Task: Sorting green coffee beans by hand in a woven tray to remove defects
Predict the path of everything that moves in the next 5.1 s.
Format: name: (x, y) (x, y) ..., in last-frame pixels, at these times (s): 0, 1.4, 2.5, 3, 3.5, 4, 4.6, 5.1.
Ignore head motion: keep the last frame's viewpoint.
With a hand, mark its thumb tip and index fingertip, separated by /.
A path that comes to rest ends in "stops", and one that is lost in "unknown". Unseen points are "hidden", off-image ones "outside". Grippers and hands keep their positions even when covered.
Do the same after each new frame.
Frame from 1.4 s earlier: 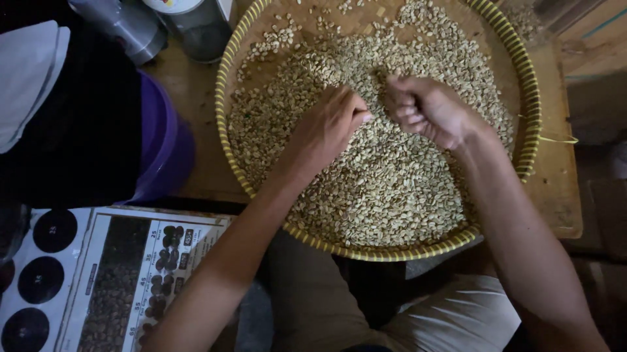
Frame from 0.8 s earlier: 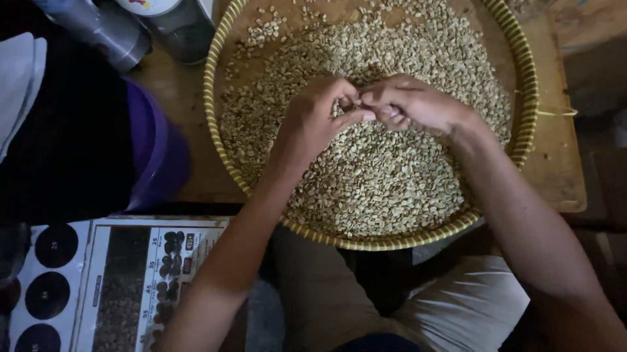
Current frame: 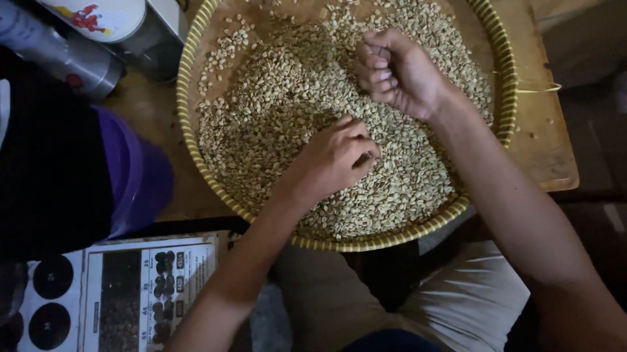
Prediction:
left hand: (373, 161)/(374, 153) (336, 105)/(325, 92) (392, 166)/(402, 158) (393, 173)/(402, 163) (377, 138)/(374, 133) (330, 107)/(328, 98) (372, 135)/(371, 173) (332, 105)/(352, 117)
right hand: (367, 41)/(383, 65) (337, 94)/(351, 118) (375, 31)/(376, 59) (373, 33)/(379, 63) (366, 42)/(374, 72) (341, 86)/(354, 103) (371, 40)/(384, 67) (389, 17)/(386, 53)

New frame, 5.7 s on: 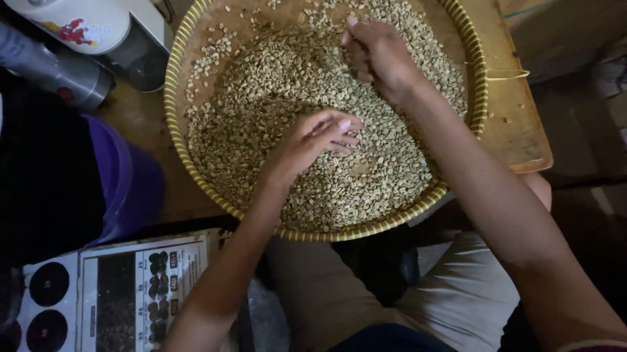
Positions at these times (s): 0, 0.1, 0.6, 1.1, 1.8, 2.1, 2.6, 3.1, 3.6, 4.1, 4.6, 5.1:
left hand: (346, 121)/(359, 123) (344, 125)/(350, 125) (380, 162)/(387, 156) (388, 160)/(391, 157) (390, 157)/(389, 154) (388, 155)/(388, 151) (378, 138)/(375, 131) (367, 126)/(369, 122) (370, 131)/(369, 123) (372, 133)/(367, 117) (418, 119)/(421, 73) (325, 62)/(336, 44)
right hand: (355, 22)/(345, 46) (356, 15)/(343, 42) (365, 53)/(386, 86) (411, 85)/(420, 115) (405, 91)/(433, 115) (407, 91)/(428, 121) (412, 86)/(406, 110) (394, 109)/(388, 117) (391, 107)/(390, 120) (428, 77)/(437, 114) (458, 62)/(473, 99) (449, 63)/(468, 103)

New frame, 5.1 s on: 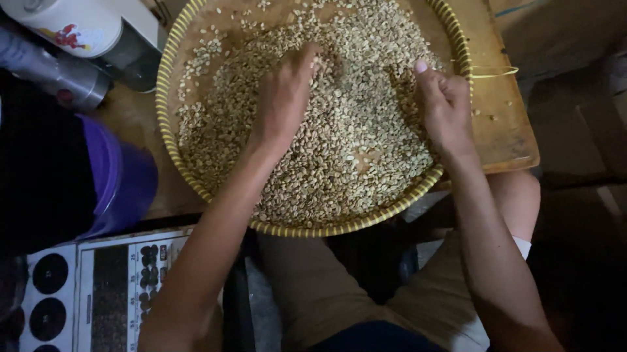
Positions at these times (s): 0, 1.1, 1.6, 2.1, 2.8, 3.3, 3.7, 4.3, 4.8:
left hand: (304, 63)/(313, 45) (274, 103)/(278, 96) (293, 124)/(284, 117) (306, 138)/(296, 115) (269, 106)/(274, 99) (300, 128)/(294, 115) (299, 123)/(293, 123) (274, 102)/(278, 106) (283, 115)/(278, 109)
right hand: (419, 63)/(438, 102) (353, 75)/(340, 89) (305, 11)/(316, 44) (292, 77)/(320, 86) (296, 87)/(323, 94) (296, 74)/(328, 83) (294, 83)/(326, 90) (298, 109)/(327, 99) (308, 90)/(335, 92)

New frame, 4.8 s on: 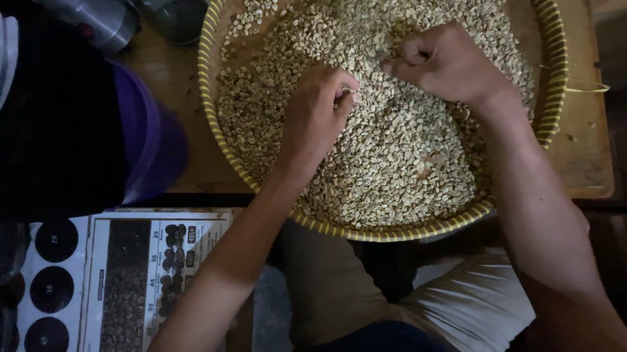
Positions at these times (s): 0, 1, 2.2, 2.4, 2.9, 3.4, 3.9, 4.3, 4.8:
left hand: (352, 95)/(350, 88) (375, 115)/(379, 102) (425, 130)/(424, 155) (399, 100)/(387, 129) (382, 126)/(397, 116) (372, 103)/(376, 92) (384, 120)/(385, 110) (383, 117)/(386, 109) (388, 122)/(386, 104)
right hand: (390, 70)/(431, 78) (446, 64)/(482, 91) (451, 68)/(483, 94) (450, 72)/(490, 94) (420, 113)/(453, 121) (442, 82)/(486, 99) (491, 42)/(472, 51) (508, 35)/(485, 63) (453, 122)/(451, 119)

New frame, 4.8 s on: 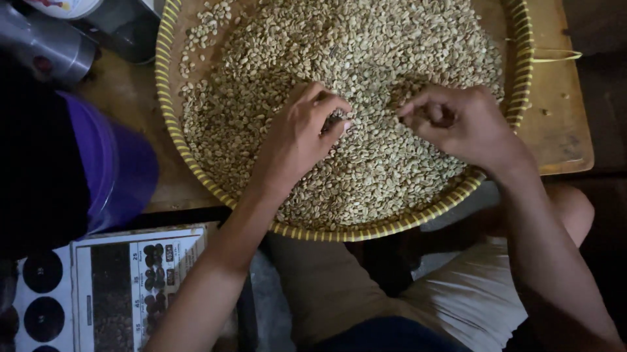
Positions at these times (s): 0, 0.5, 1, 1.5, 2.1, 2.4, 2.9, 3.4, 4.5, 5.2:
left hand: (346, 125)/(342, 107) (340, 119)/(341, 106) (341, 117)/(344, 113) (344, 121)/(357, 100) (360, 141)/(356, 123) (348, 125)/(358, 106) (338, 124)/(350, 125) (333, 123)/(347, 122) (326, 113)/(343, 101) (332, 112)/(344, 106)
right hand: (408, 119)/(405, 116) (408, 127)/(391, 144) (419, 121)/(398, 115) (430, 108)/(409, 101) (425, 109)/(424, 89) (416, 116)/(400, 103) (412, 105)/(404, 97) (382, 108)/(373, 97) (388, 107)/(380, 96) (390, 95)/(386, 89)

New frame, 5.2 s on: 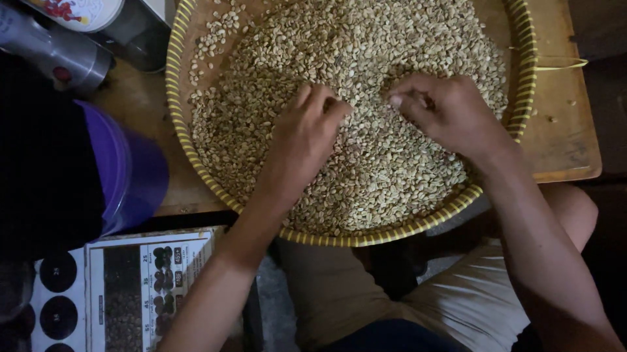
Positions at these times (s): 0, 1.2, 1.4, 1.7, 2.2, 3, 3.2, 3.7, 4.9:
handful of defective coffee beans: hidden (513, 57) (531, 42) (616, 6) outside hidden hidden hidden hidden
left hand: (335, 117)/(346, 110) (340, 120)/(352, 107) (346, 119)/(352, 113) (349, 121)/(356, 113) (358, 131)/(363, 120) (350, 131)/(357, 120) (349, 130)/(355, 119) (344, 130)/(354, 117) (320, 103)/(351, 85)
right hand: (392, 100)/(387, 95) (561, 11)/outside outside outside outside outside outside outside (362, 113)/(347, 98)

